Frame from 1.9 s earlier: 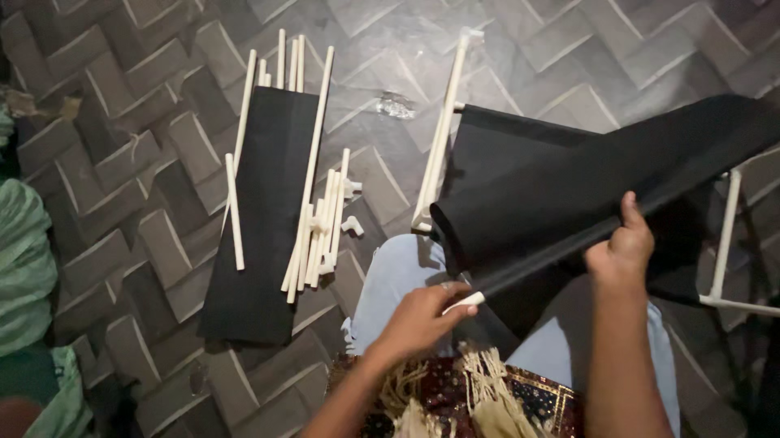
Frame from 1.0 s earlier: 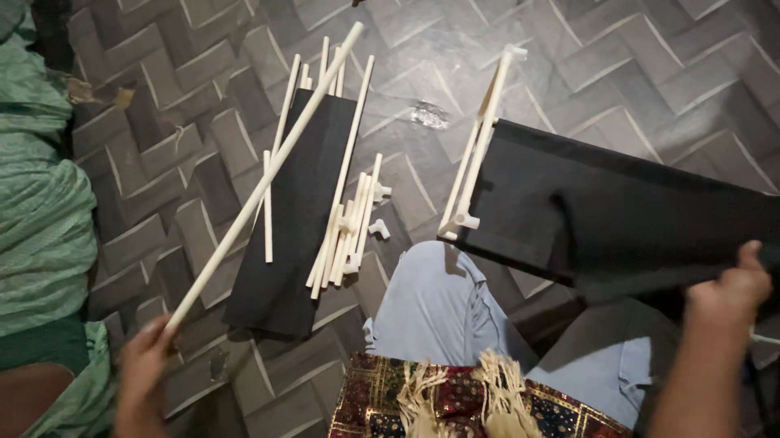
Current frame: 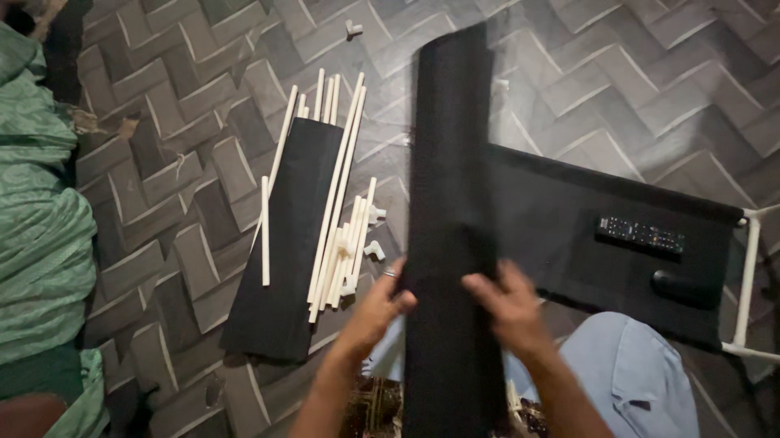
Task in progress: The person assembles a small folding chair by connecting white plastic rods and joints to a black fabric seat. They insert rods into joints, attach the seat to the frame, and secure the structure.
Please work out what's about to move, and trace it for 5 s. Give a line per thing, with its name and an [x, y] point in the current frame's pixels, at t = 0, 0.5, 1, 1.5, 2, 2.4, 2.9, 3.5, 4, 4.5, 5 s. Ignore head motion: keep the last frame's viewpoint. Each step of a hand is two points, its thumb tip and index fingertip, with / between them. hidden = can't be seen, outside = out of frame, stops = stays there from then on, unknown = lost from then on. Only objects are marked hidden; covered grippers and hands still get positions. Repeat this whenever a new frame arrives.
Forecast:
black fabric sleeve panel: [453, 231] [310, 211] [349, 195] stops
short white plastic rod: hidden hidden hidden hidden hidden hidden [444, 221] [465, 256] [502, 304] [467, 234] [334, 207]
white three-way plastic connector: [458, 252] [458, 252] [458, 252] hidden hidden hidden [414, 180] [463, 220] [459, 232] [432, 247] [314, 213]
medium white plastic rod: [478, 167] [478, 167] [478, 167] [487, 157] [482, 162] [525, 154] stops
left hand: [409, 289]/[414, 272] [323, 233]/[309, 215] [428, 221]/[442, 220] [457, 237]/[461, 223] [455, 238]/[456, 228] [421, 250]/[422, 262] [409, 198]/[401, 186] [451, 242]/[447, 230] [436, 231]/[443, 231] [416, 243]/[427, 244] [339, 227]/[326, 211]
right hand: [475, 278]/[472, 275] [508, 306]/[502, 290] [569, 299]/[562, 289] [473, 219]/[463, 215] [464, 198]/[456, 209] [519, 201]/[508, 204] [517, 220]/[539, 197] [457, 268]/[449, 257] [460, 273]/[460, 264] [466, 297]/[458, 284] [447, 305]/[440, 287]

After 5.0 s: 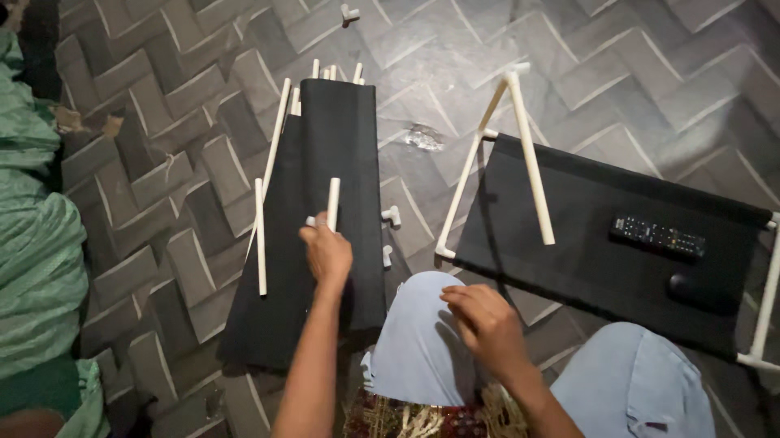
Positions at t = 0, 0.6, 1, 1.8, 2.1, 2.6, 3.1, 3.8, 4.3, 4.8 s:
short white plastic rod: [333, 213] [353, 198] stops
white three-way plastic connector: [312, 221] [328, 204] [325, 197] stops
medium white plastic rod: [531, 158] [531, 158] [531, 158] [523, 219] [529, 241] [537, 253] [577, 244] [420, 204] [341, 181] [343, 195]
white three-way plastic connector: [514, 71] [514, 71] [514, 71] [514, 71] [526, 139] [521, 158] [513, 144] [511, 80] [511, 80] [487, 93]
left hand: [339, 233]/[325, 216] [354, 215]/[336, 194] [347, 217]/[324, 193] [470, 145]/[474, 130] [523, 137]/[530, 128] [521, 153]/[526, 154] [523, 138]/[520, 137] [426, 226]/[425, 215] [350, 217]/[341, 202] [448, 183]/[448, 173]
right hand: [455, 315]/[447, 297] [447, 307]/[445, 297] [445, 301]/[444, 290] [521, 278]/[518, 265] [522, 269]/[509, 257] [531, 181]/[515, 192] [525, 189]/[535, 186] [441, 304]/[437, 283] [468, 276]/[470, 264] [474, 107]/[491, 72]

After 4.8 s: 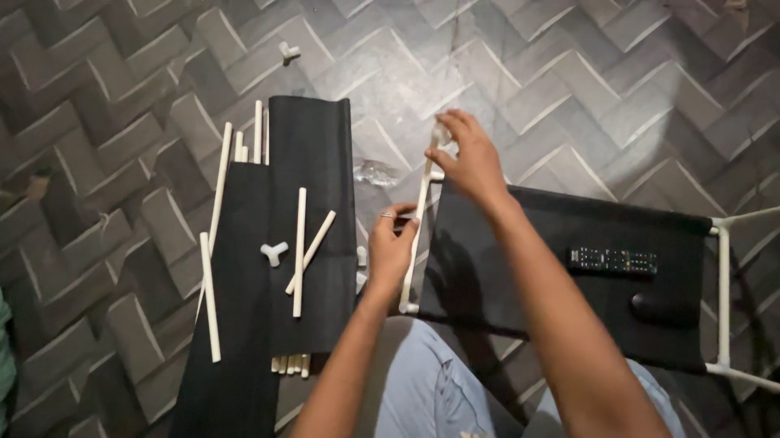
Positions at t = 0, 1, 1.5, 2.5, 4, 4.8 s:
medium white plastic rod: [300, 252] [300, 252] [300, 252] [304, 257] [353, 234] [353, 234]
white three-way plastic connector: [441, 131] [505, 271] [454, 280] [312, 234] stops
left hand: [415, 224]/[413, 213] [442, 157]/[456, 152] [440, 261]/[460, 268] [302, 318]/[310, 312] outside/[769, 436] outside
right hand: [429, 148]/[441, 113] [527, 283]/[525, 274] [471, 328]/[471, 289] [585, 387]/[575, 361] outside outside

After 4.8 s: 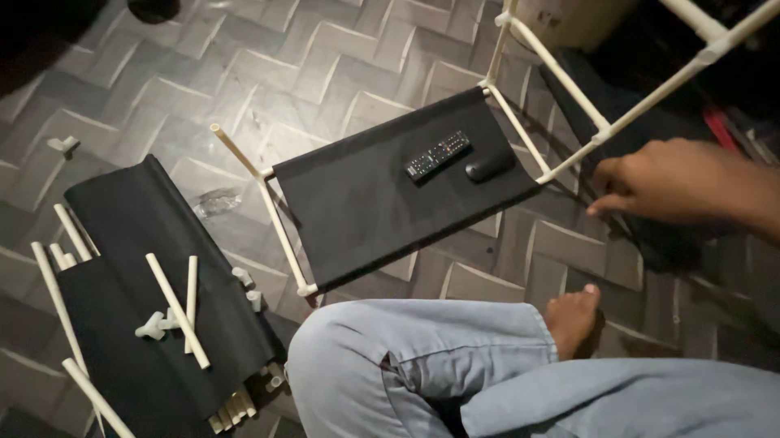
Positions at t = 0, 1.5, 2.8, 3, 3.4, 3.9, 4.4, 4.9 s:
black remote control: [438, 156] [509, 211] [721, 180] stops
black computer mouse: [490, 164] [532, 203] hidden hidden hidden hidden [705, 194] [705, 194]
white ladder-shaped rod frame: [567, 71] [567, 71] [603, 9] [549, 14] [429, 95] [423, 86] [448, 96] [460, 96]
medium white plastic rod: hidden hidden hidden hidden [375, 171] [400, 217] [444, 231] [462, 244]
white three-way plastic connector: hidden hidden hidden hidden [527, 287] [492, 250] [500, 242] [508, 233]
white three-way plastic connector: hidden hidden hidden hidden [215, 89] [299, 188] [379, 214] [393, 223]
left hand: [618, 310]/[616, 304] [493, 330]/[489, 328] [409, 224]/[406, 223] [405, 221]/[402, 216] [336, 211]/[372, 177] [418, 210]/[423, 212] [378, 211]/[364, 193] [420, 213]/[414, 202]
right hand: [595, 214]/[612, 190] [542, 227]/[530, 190] [616, 121]/[612, 113] [576, 108]/[576, 101] [528, 114]/[523, 111] [510, 151]/[506, 135] [484, 242]/[480, 236] [438, 250]/[432, 245]

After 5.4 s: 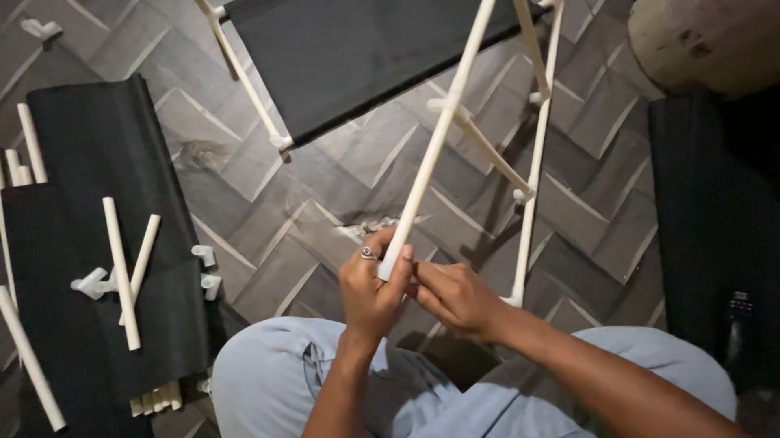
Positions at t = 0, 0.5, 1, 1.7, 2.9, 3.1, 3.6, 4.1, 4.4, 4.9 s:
white ladder-shaped rod frame: [494, 128] [480, 121] [459, 107] [435, 80] [459, 101] [467, 101] [478, 87] [474, 88] [472, 94] [492, 98]
medium white plastic rod: [451, 290] [442, 278] [425, 248] [358, 230] [369, 225] [368, 224] [366, 200] [414, 194] [383, 195] [460, 255]
white three-way plastic connector: [513, 299] hidden hidden [464, 263] [428, 278] [431, 278] [447, 261] [445, 258] [436, 270] [431, 271]
white three-way plastic connector: [388, 270] [345, 235] [331, 207] [236, 120] [265, 111] [270, 99] [277, 67] [272, 66] [264, 66] [290, 62]
left hand: [406, 245]/[399, 230] [357, 223]/[338, 213] [444, 256]/[449, 252] [394, 237]/[414, 242] [381, 223]/[391, 232] [387, 225]/[399, 235] [385, 227]/[397, 233] [445, 257]/[439, 254] [421, 248]/[423, 253] [435, 262]/[422, 266]
right hand: [415, 290]/[415, 284] [414, 280]/[412, 264] [456, 226]/[449, 212] [452, 253]/[451, 256] [425, 279]/[429, 284] [429, 279]/[430, 284] [467, 247]/[446, 257] [473, 248]/[458, 224] [446, 278]/[445, 257] [445, 279]/[439, 270]

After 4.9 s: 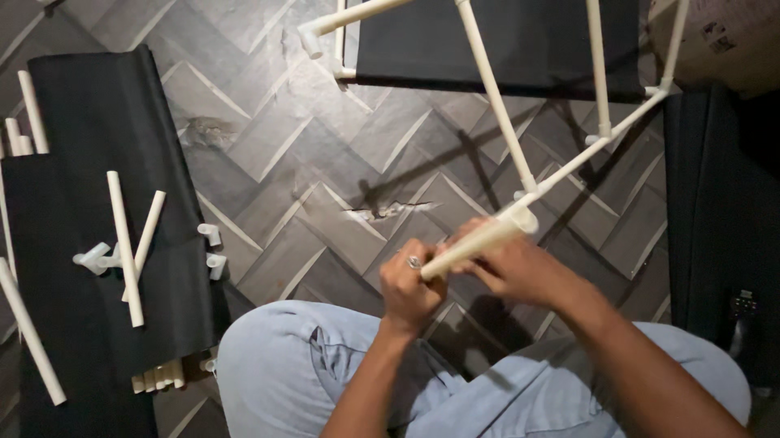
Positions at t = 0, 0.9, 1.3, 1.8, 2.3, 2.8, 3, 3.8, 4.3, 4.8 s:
white ladder-shaped rod frame: [512, 85] [512, 95] [508, 93] [501, 102] [490, 138] [502, 137] [511, 131] [549, 148] [550, 152] [547, 155]
medium white plastic rod: [475, 243] [415, 172] [383, 172] [268, 210] [155, 231] [192, 215] stops
white three-way plastic connector: [446, 259] [438, 260] [427, 270] [311, 231] [224, 247] [151, 260] stops
white three-way plastic connector: [311, 38] [326, 38] [316, 33] [313, 64] [324, 116] [333, 150] [353, 159] [437, 263] [431, 262] [427, 273]
left hand: [449, 250]/[436, 253] [434, 232]/[435, 245] [426, 232]/[429, 249] [309, 220]/[304, 212] [208, 248]/[182, 242] [283, 126]/[275, 109] [356, 152]/[361, 144] [437, 272]/[439, 239] [426, 258]/[426, 262] [424, 255]/[422, 273]
right hand: [459, 268]/[452, 258] [444, 265]/[449, 248] [436, 271]/[446, 249] [443, 289]/[476, 276] [441, 327]/[461, 314] [461, 331]/[477, 316] [487, 321]/[500, 298] [471, 216]/[460, 218] [468, 215]/[457, 216] [463, 221]/[451, 224]

